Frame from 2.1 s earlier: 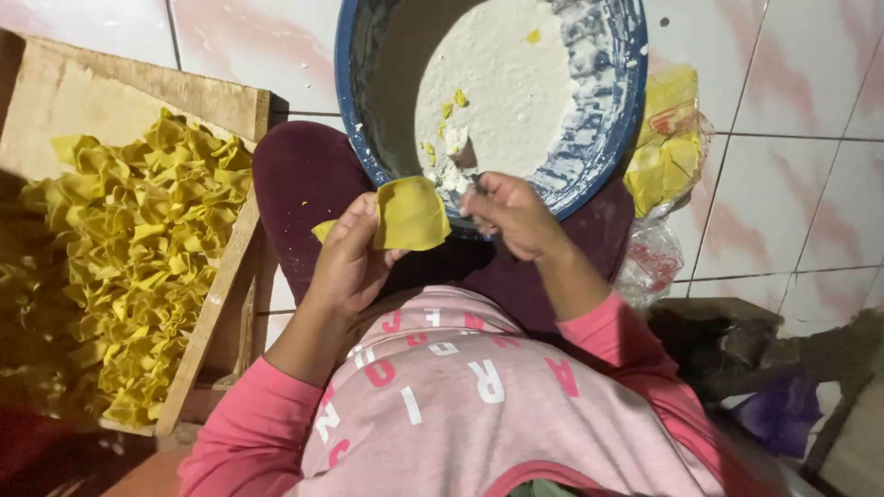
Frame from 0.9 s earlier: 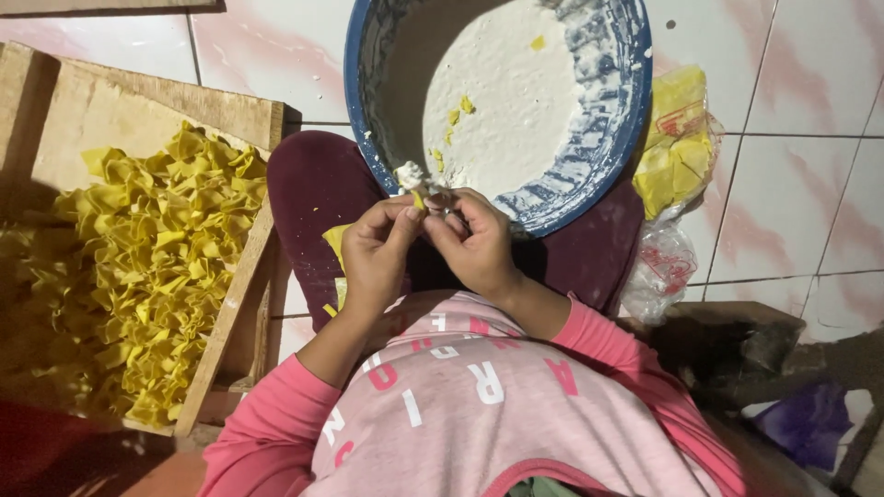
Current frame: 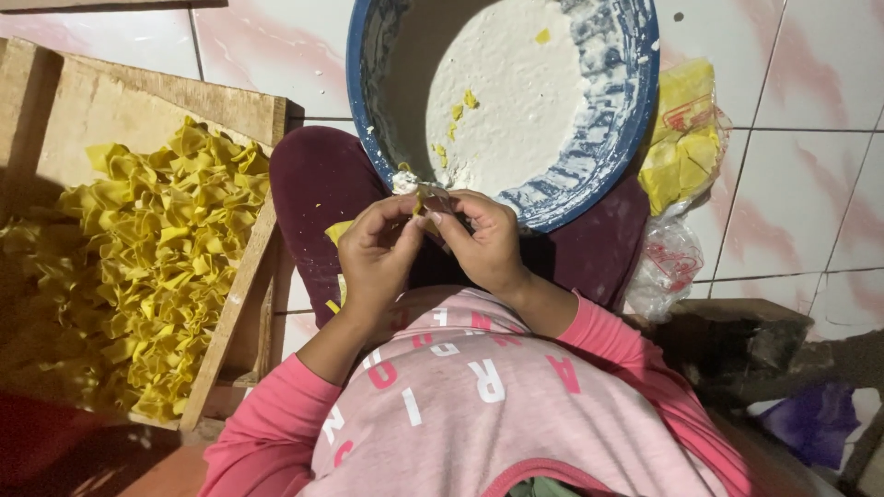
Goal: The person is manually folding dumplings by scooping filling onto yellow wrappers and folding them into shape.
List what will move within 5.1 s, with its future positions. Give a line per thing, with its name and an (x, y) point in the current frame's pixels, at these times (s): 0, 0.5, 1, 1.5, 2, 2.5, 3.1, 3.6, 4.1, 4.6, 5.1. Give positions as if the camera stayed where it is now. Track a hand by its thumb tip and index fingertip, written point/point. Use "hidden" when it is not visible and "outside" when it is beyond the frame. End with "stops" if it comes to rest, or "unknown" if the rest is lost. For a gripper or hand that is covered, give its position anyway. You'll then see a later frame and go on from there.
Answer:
metal fork: (432, 193) (427, 199) (434, 197) (435, 197) (438, 194) (470, 191) (467, 185) (475, 163) (464, 165) (498, 156) (444, 187)
yellow dumpling wrapper: (418, 204) (414, 208) (420, 205) (423, 206) (420, 199) (428, 195) (439, 189) (446, 207) (427, 202) (365, 179) (322, 171)
yellow dumpling wrapper: hidden hidden hidden hidden hidden hidden hidden hidden hidden (480, 182) (414, 211)
left hand: (426, 220)/(418, 208) (405, 210)/(412, 211) (419, 220)/(422, 217) (421, 221)/(424, 216) (410, 218)/(415, 222) (428, 203)/(445, 190) (445, 210)/(450, 195) (439, 206)/(454, 222) (404, 203)/(423, 201) (343, 176)/(355, 192) (305, 182)/(295, 165)
right hand: (432, 214)/(431, 220) (421, 215)/(430, 219) (431, 212)/(440, 222) (431, 215)/(436, 224) (419, 218)/(428, 220) (436, 208)/(450, 210) (439, 202)/(445, 190) (457, 182)/(447, 188) (444, 199)/(443, 195) (477, 179)/(474, 178) (424, 220)/(419, 201)

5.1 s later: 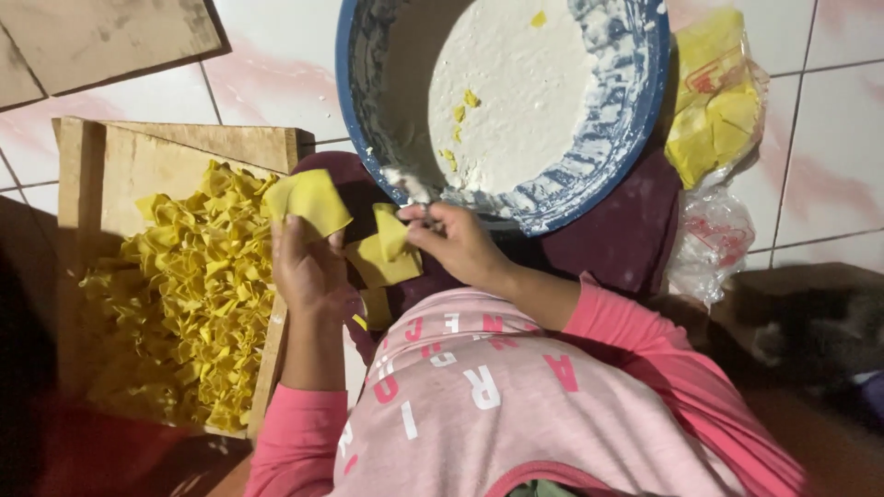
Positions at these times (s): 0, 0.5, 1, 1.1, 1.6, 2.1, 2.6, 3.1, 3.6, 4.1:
metal fork: (420, 203) (478, 179) (486, 182) (482, 182) (434, 190) (475, 184) (487, 179) (436, 207) (423, 225) (418, 225)
yellow dumpling wrapper: (308, 203) (320, 221) (328, 225) (334, 223) (390, 198) (351, 187) (360, 196) (395, 202) (402, 208) (402, 239)
left hand: (292, 216)/(284, 201) (300, 232)/(292, 211) (302, 230)/(304, 198) (312, 226)/(311, 198) (354, 188)/(372, 181) (305, 190)/(330, 178) (313, 193)/(340, 184) (351, 198)/(375, 193) (358, 199)/(391, 172) (370, 203)/(400, 178)
right hand: (404, 238)/(399, 219) (505, 183)/(500, 180) (507, 186)/(500, 191) (503, 191)/(497, 196) (458, 204)/(447, 192) (488, 185)/(479, 183) (507, 179)/(506, 184) (454, 212)/(445, 205) (429, 209)/(420, 208) (425, 208)/(414, 209)

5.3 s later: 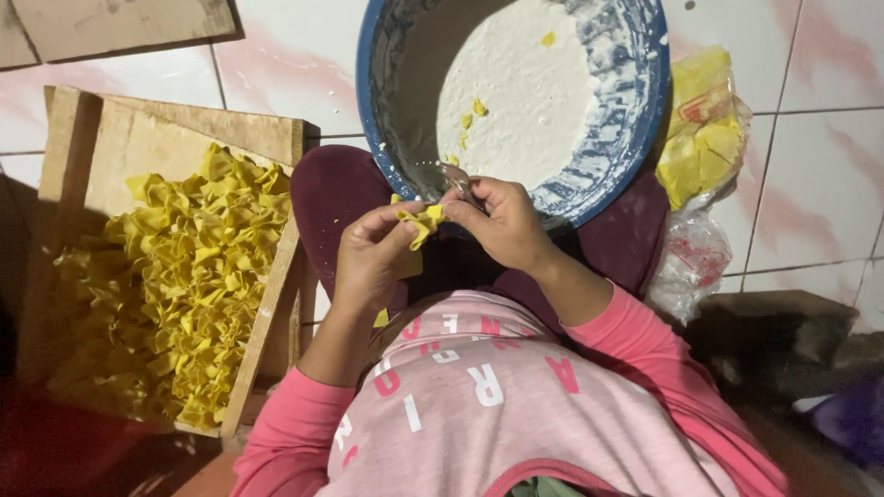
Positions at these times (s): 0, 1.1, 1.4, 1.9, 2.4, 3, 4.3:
metal fork: (466, 191) (472, 178) (487, 190) (492, 200) (510, 206) (452, 213) (373, 231)
yellow dumpling wrapper: (421, 221) (190, 172) (185, 163) hidden hidden hidden hidden
yellow dumpling wrapper: (396, 252) (396, 252) (396, 252) (396, 252) (396, 252) (396, 252) (369, 254)
left hand: (416, 225)/(412, 205) (196, 170)/(182, 173) (190, 156)/(179, 165) (225, 156)/(219, 137) (409, 276)/(402, 266) (394, 273)/(393, 264) (353, 255)/(356, 256)
right hand: (443, 208)/(441, 207) (470, 188)/(466, 180) (491, 200)/(487, 196) (493, 205)/(488, 195) (525, 208)/(516, 203) (452, 223)/(451, 218) (368, 258)/(372, 259)

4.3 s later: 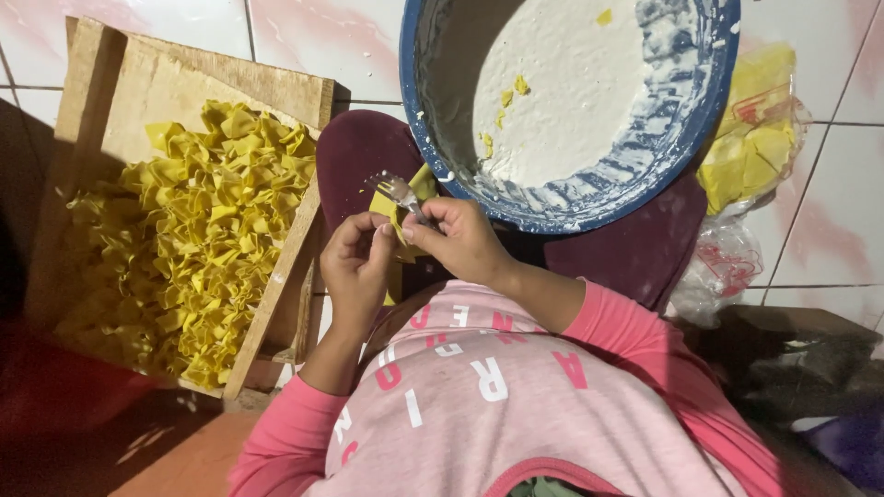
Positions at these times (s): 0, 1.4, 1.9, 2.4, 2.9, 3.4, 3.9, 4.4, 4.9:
metal fork: (410, 204) (423, 183) (423, 180) (430, 183) (425, 177) (430, 196) (426, 203) (443, 197) (524, 167)
yellow dumpling wrapper: (394, 225) (394, 218) (338, 221) (385, 225) (318, 229) (375, 204) (400, 237) (397, 222) (353, 211)
yellow dumpling wrapper: hidden hidden (406, 211) (400, 199) (394, 185) stops
left hand: (387, 227)/(390, 228) (382, 223)/(386, 226) (319, 220)/(321, 226) (346, 226)/(349, 230) (273, 236)/(278, 216) (345, 223)/(338, 215) (397, 237)/(396, 226) (360, 221)/(369, 226) (318, 221)/(320, 219)
right hand: (402, 232)/(407, 234) (393, 223)/(401, 206) (410, 206)/(419, 180) (414, 197)/(417, 200) (418, 193)/(426, 182) (407, 229)/(407, 226) (404, 231)/(403, 226) (419, 224)/(416, 220) (500, 194)/(496, 187)

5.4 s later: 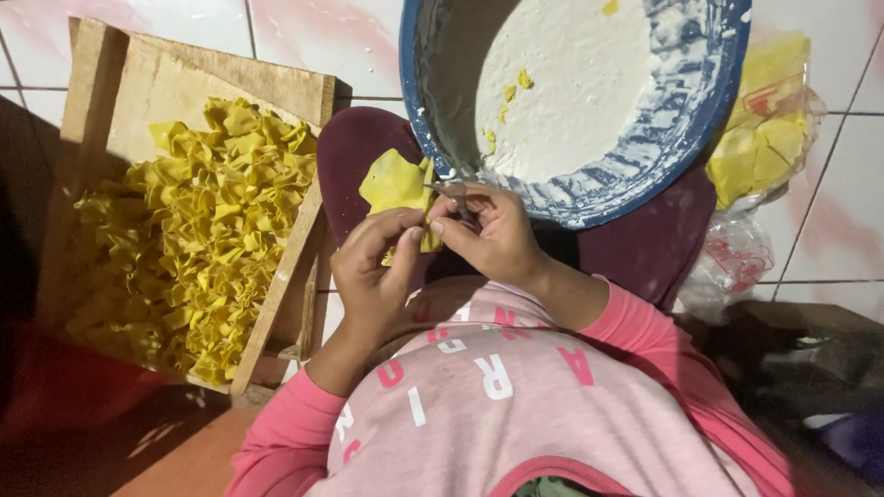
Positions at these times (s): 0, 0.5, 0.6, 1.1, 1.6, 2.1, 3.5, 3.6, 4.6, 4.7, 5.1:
metal fork: (459, 197) (456, 195) (456, 195) (458, 198) (452, 198) (460, 190) (467, 171) (474, 173) (539, 165) (544, 172) (547, 177)
yellow dumpling wrapper: (423, 231) (426, 231) (426, 231) (428, 233) (428, 231) (431, 228) (421, 210) (422, 210) (411, 210) stops
left hand: (421, 229)/(422, 222) (424, 230)/(425, 218) (425, 230)/(426, 218) (421, 230)/(421, 221) (420, 226)/(422, 218) (424, 223)/(424, 222) (360, 214)/(387, 194) (403, 217)/(408, 191) (373, 211)/(394, 187) (374, 206)/(395, 183) (380, 205)/(398, 188)
right hand: (429, 228)/(433, 224) (432, 223)/(436, 225) (430, 221)/(435, 225) (430, 223)/(430, 224) (432, 215)/(435, 220) (437, 219)/(434, 214) (438, 202)/(445, 184) (442, 201)/(452, 188) (555, 171)/(553, 178) (563, 174)/(561, 181) (563, 180)/(556, 184)

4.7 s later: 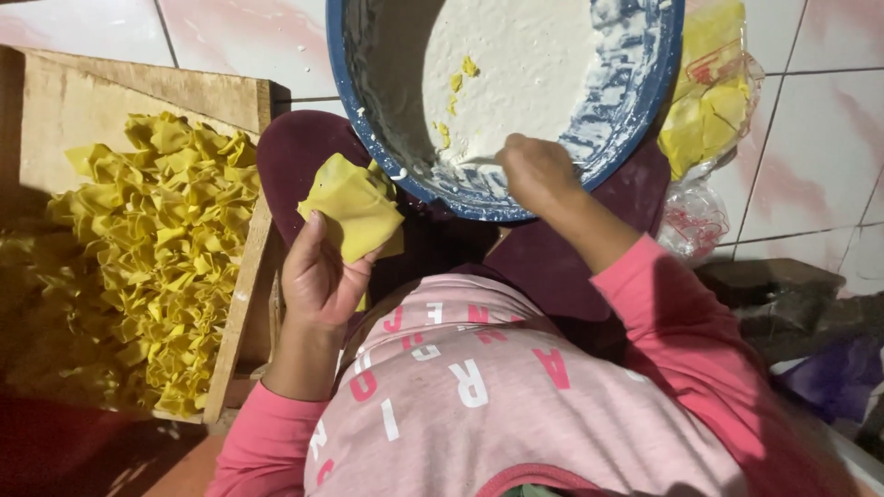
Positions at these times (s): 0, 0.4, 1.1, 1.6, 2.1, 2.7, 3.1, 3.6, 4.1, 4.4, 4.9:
metal fork: (493, 160) (499, 164) (430, 177) (449, 192) (412, 214) (409, 231) (398, 238) (421, 184) (409, 192) (382, 206) (451, 166)
yellow dumpling wrapper: (354, 214) (359, 212) (395, 181) (375, 180) (390, 224) (391, 211) (384, 216) (390, 213) (390, 205) (379, 217) (103, 148)
left hand: (314, 214)/(336, 188) (322, 213)/(340, 193) (351, 171)/(374, 166) (332, 168)/(359, 141) (376, 189)/(408, 190) (395, 218)/(402, 197) (390, 217)/(397, 194) (377, 213)/(384, 197) (389, 217)/(380, 191) (388, 226)/(382, 199) (125, 140)/(119, 139)
right hand: (512, 161)/(512, 168) (514, 166)/(508, 171) (445, 191)/(437, 179) (434, 203)/(438, 167) (399, 212)/(383, 193) (400, 224)/(389, 213) (398, 213)/(379, 220) (415, 205)/(413, 207) (390, 215)/(403, 204) (398, 212)/(387, 207) (449, 177)/(445, 171)

